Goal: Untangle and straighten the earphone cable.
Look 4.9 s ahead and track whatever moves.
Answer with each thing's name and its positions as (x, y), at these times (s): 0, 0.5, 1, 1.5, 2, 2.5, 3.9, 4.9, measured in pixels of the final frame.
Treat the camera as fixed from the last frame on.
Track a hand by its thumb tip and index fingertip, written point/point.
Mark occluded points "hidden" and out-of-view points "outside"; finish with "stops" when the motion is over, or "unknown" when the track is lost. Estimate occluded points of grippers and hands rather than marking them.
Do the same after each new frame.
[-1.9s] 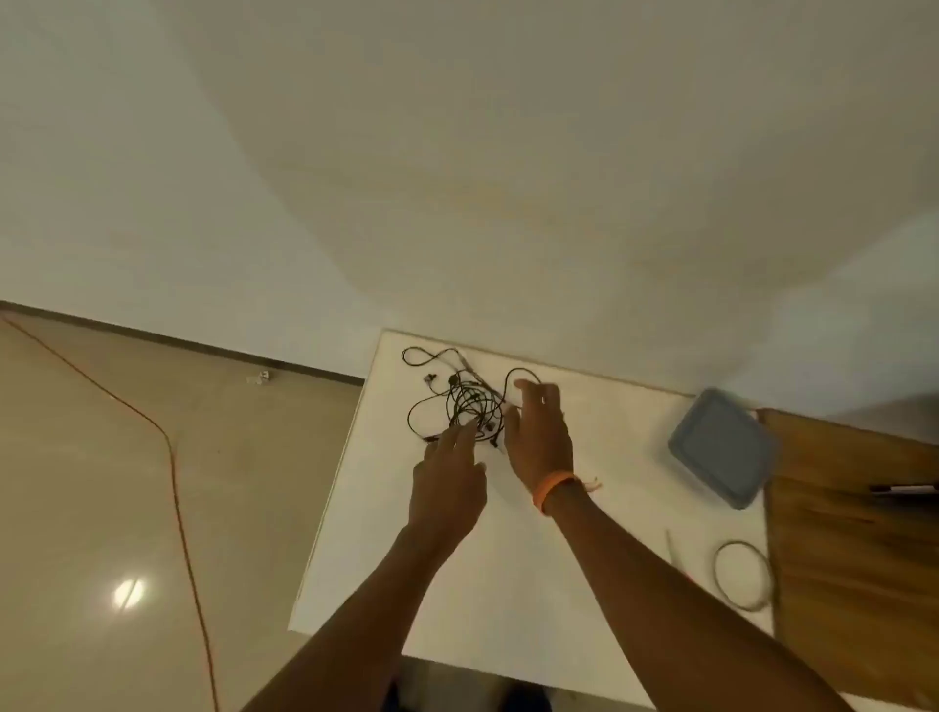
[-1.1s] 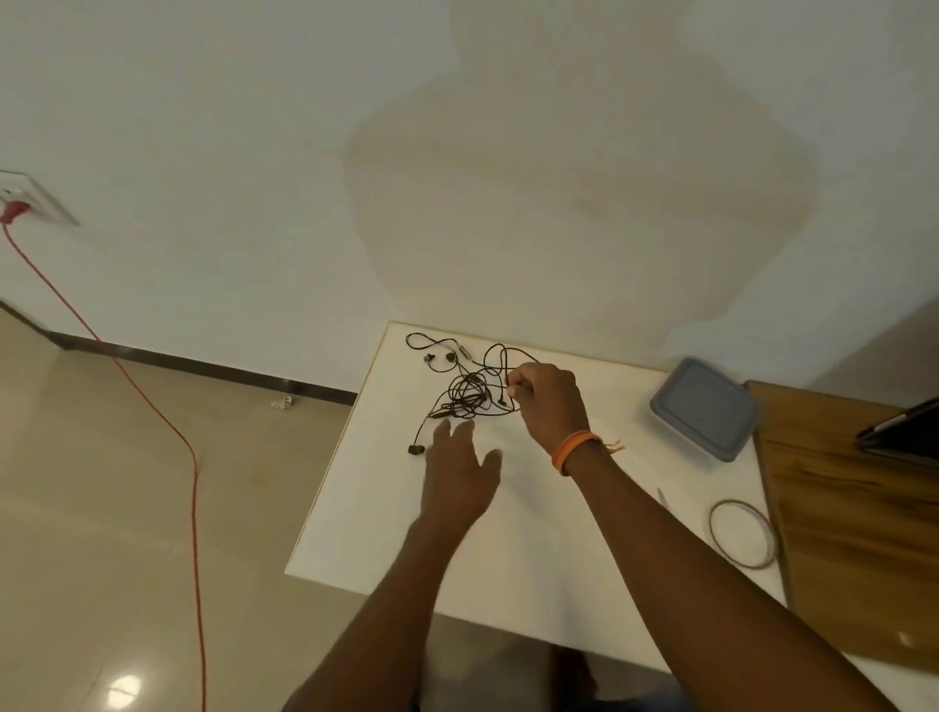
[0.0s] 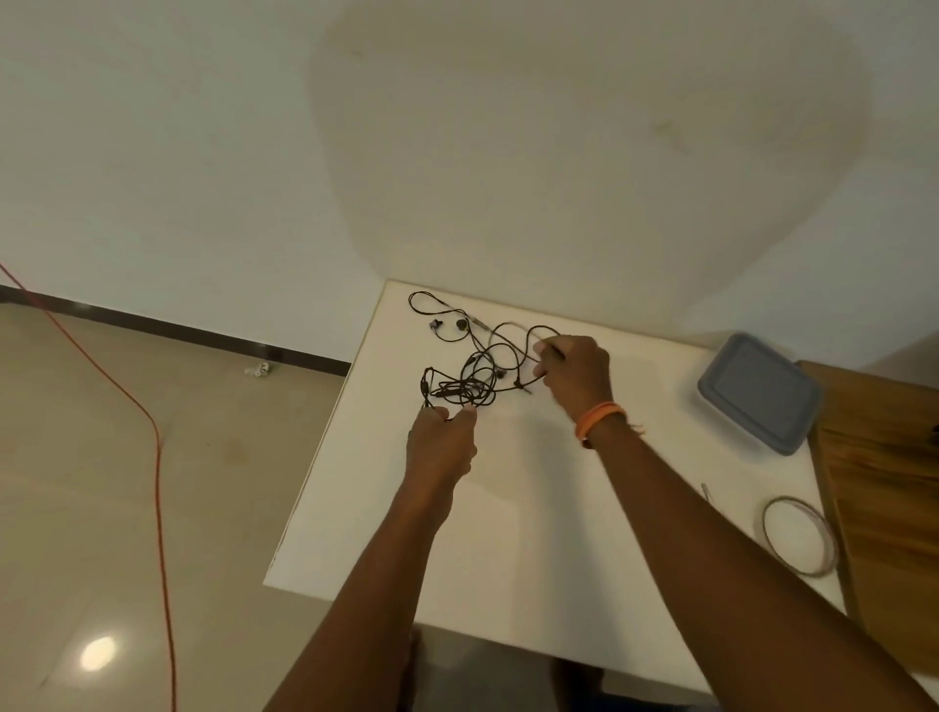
black earphones with silver inline remote: (500, 338) (522, 355) (542, 361) (645, 433) (621, 455) (591, 440) (616, 445) (577, 432)
tangled all-black earphones: (462, 388) (433, 392) (446, 392) (458, 418) stops
left hand: (469, 408)/(462, 419) (455, 399)/(421, 409) (457, 382)/(426, 424) (589, 532)/(606, 556) (628, 526)/(634, 557) (566, 488)/(586, 512) (448, 498)/(460, 501) (528, 452)/(542, 459)
right hand: (543, 345)/(534, 360) (553, 479)/(563, 451) (578, 431)/(574, 442) (764, 438)/(741, 435) (635, 534)/(629, 474) (645, 465)/(644, 472) (645, 488)/(641, 498) (615, 489)/(611, 492)

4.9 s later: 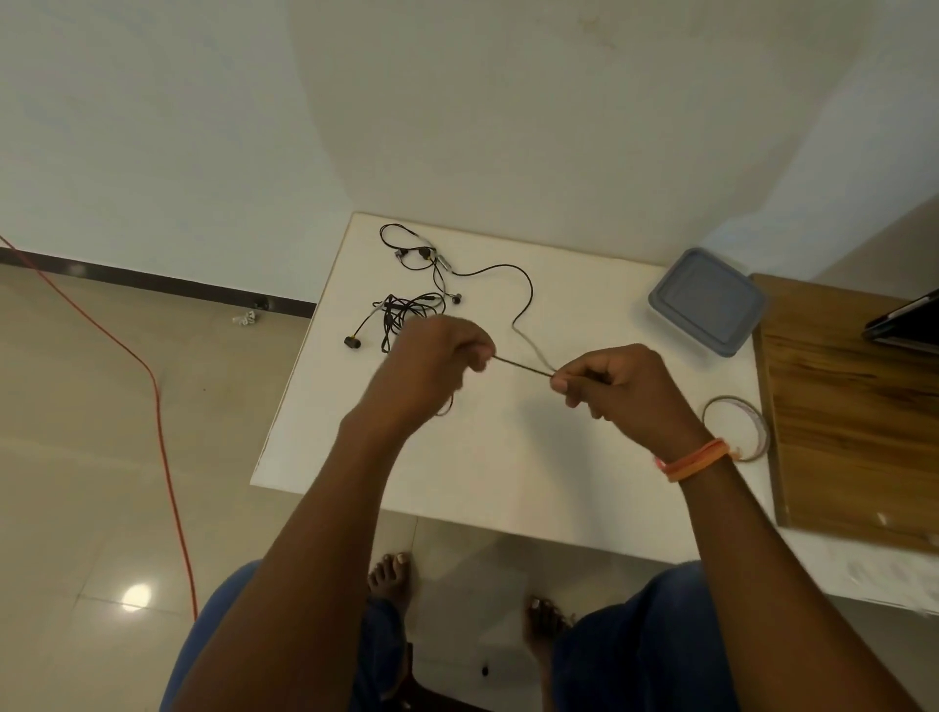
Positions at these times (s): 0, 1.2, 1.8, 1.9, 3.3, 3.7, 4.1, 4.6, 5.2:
black earphones with silver inline remote: (518, 329) (536, 337) (516, 366) (516, 372) (552, 384) (554, 366) (552, 381) (563, 400) (566, 395)
left hand: (476, 351)/(490, 358) (519, 366)/(533, 366) (444, 349)/(458, 305) (460, 351)/(491, 288) (538, 364)/(547, 376) (441, 306)/(454, 317) (490, 351)/(491, 362) (504, 360)/(508, 373) (480, 364)/(485, 384)
right hand: (555, 381)/(552, 384) (546, 375)/(545, 377) (592, 349)/(593, 363) (574, 361)/(577, 373) (564, 377)/(568, 389) (613, 343)/(606, 353) (618, 341)/(615, 356) (603, 384)/(604, 359) (649, 359)/(633, 361)

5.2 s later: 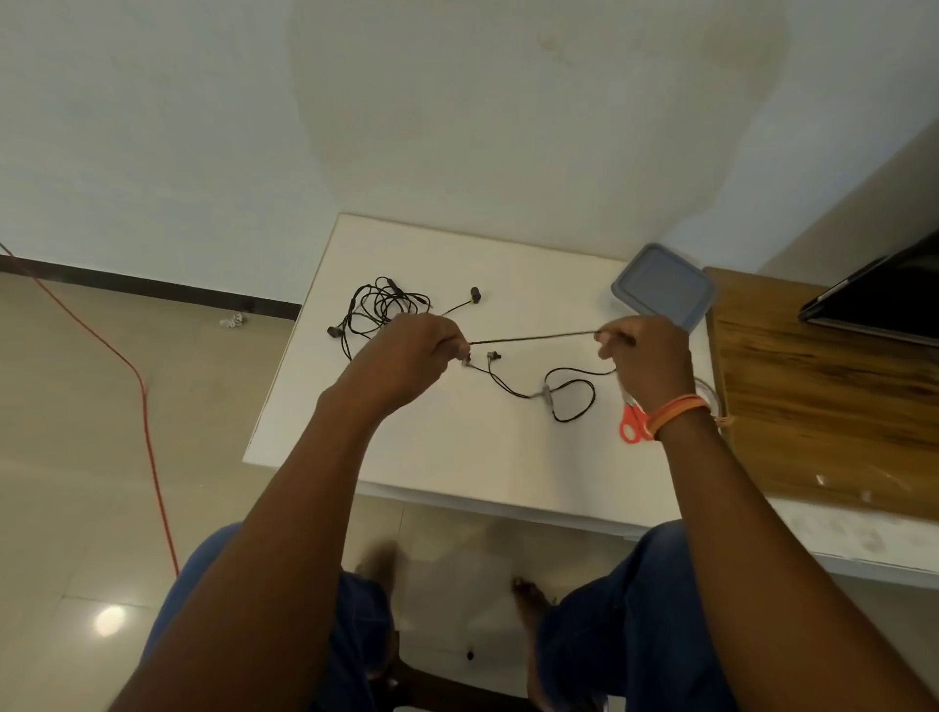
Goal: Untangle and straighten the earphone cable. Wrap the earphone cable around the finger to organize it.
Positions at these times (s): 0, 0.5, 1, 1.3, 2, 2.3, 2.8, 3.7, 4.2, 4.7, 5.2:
black earphones with silver inline remote: (536, 370) (513, 372) (529, 369) (517, 380) (519, 375) (534, 378) (542, 386) (506, 362) (510, 381) (510, 374) (476, 349)
left hand: (457, 340)/(462, 359) (508, 342)/(502, 360) (489, 318)/(492, 350) (498, 309)/(500, 339) (497, 323)/(503, 346) (508, 342)/(527, 368) (565, 355)/(602, 390) (491, 326)/(475, 245) (527, 292)/(584, 382) (542, 378)/(594, 315) (476, 307)/(450, 249)
right hand: (610, 337)/(596, 340) (523, 345)/(509, 341) (556, 358)/(579, 288) (522, 336)/(508, 321) (523, 331)/(511, 328) (562, 335)/(551, 337) (541, 311)/(525, 311) (499, 368)/(494, 374) (524, 336)/(528, 337) (532, 335)/(525, 334) (483, 362)/(479, 381)

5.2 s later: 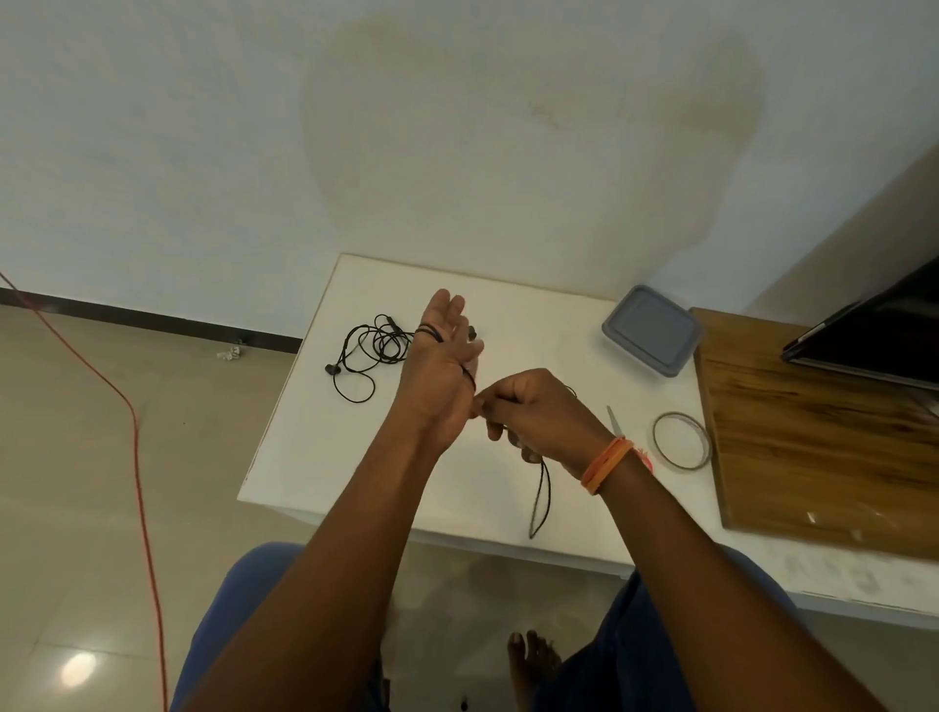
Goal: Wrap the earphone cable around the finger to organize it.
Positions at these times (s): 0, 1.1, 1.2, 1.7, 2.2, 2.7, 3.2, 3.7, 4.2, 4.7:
black earphones with silver inline remote: (472, 389) (515, 409) (513, 407) (507, 403) (504, 435) (502, 426) (485, 437) (505, 433) (508, 405) (458, 373)
left hand: (473, 348)/(449, 292) (525, 412)/(558, 415) (527, 411)/(562, 402) (497, 430)/(531, 399) (536, 438)/(564, 459) (515, 428)/(547, 422) (530, 438)/(549, 482) (541, 471)/(581, 469) (552, 419)/(604, 348) (466, 328)/(476, 294)
right hand: (480, 402)/(475, 420) (528, 371)/(529, 364) (526, 368)/(526, 359) (517, 393)/(492, 361) (511, 399)/(503, 395) (534, 400)/(503, 381) (514, 394)/(502, 389) (518, 398)/(504, 399) (527, 360)/(518, 377) (479, 407)/(477, 430)

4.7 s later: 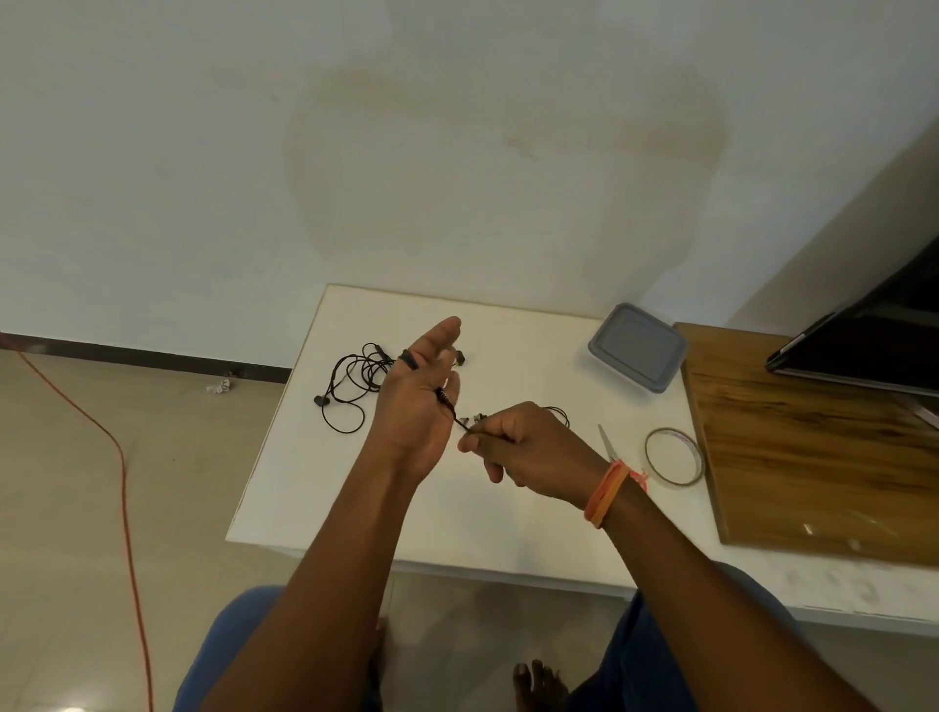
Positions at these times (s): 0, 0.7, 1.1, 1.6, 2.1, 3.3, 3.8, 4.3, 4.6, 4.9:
black earphones with silver inline remote: (445, 401) (496, 451) (506, 457) (518, 445) (502, 460) (506, 461) (480, 415) (455, 412) (483, 419) (496, 444)
left hand: (451, 356)/(460, 322) (516, 386)/(556, 423) (522, 395)/(565, 418) (496, 371)/(550, 466) (554, 420)/(602, 441) (531, 390)/(569, 522) (463, 336)/(529, 330) (467, 342)/(478, 349) (506, 389)/(498, 445) (493, 373)/(512, 479)
right hand: (467, 434)/(466, 458) (511, 426)/(521, 413) (514, 400)/(524, 391) (507, 399)/(505, 379) (498, 386)/(490, 389) (515, 407)/(513, 403) (499, 406)/(487, 419) (486, 427)/(483, 431) (503, 420)/(499, 423) (505, 403)/(504, 395)

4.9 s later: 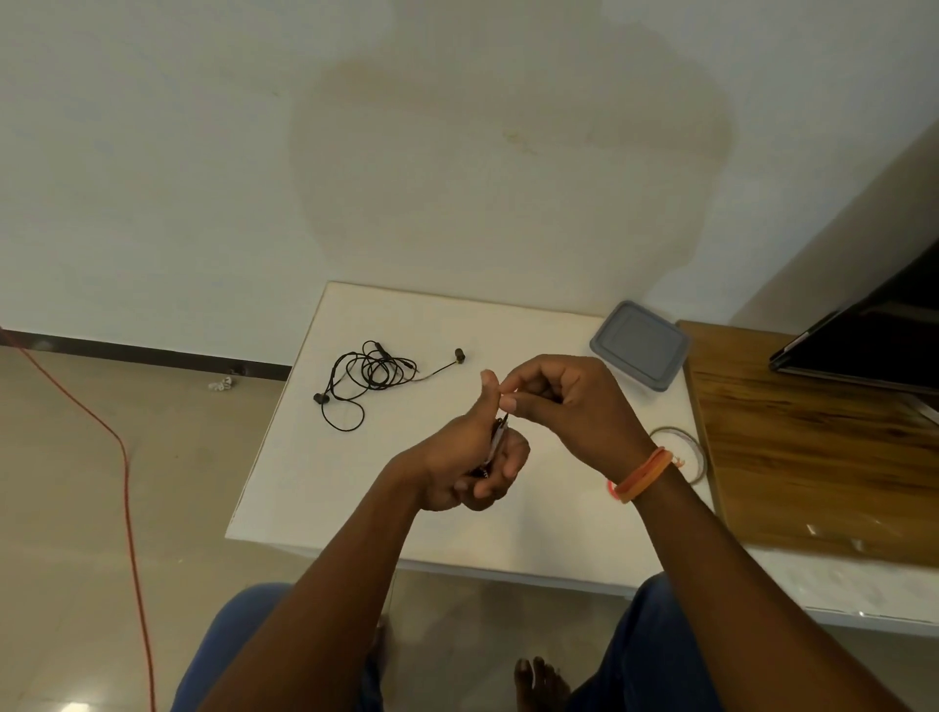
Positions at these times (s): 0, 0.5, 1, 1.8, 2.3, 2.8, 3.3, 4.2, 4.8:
black earphones with silver inline remote: (494, 440) (469, 434) (461, 433) (505, 403) (472, 387) (490, 372) (481, 394) (494, 383) (520, 398)
left hand: (491, 369)/(510, 476) (510, 380)/(498, 437) (497, 374)/(480, 440) (473, 356)/(506, 375) (451, 363)/(486, 362) (487, 356)/(498, 369) (478, 378)/(482, 378) (483, 383)/(489, 372) (489, 406)/(513, 385)
right hand: (503, 400)/(502, 392) (493, 390)/(470, 405) (488, 416)/(471, 423) (508, 380)/(494, 378) (473, 396)/(460, 373) (513, 378)/(488, 362) (516, 403)/(479, 379) (503, 391)/(495, 372) (525, 393)/(515, 387)

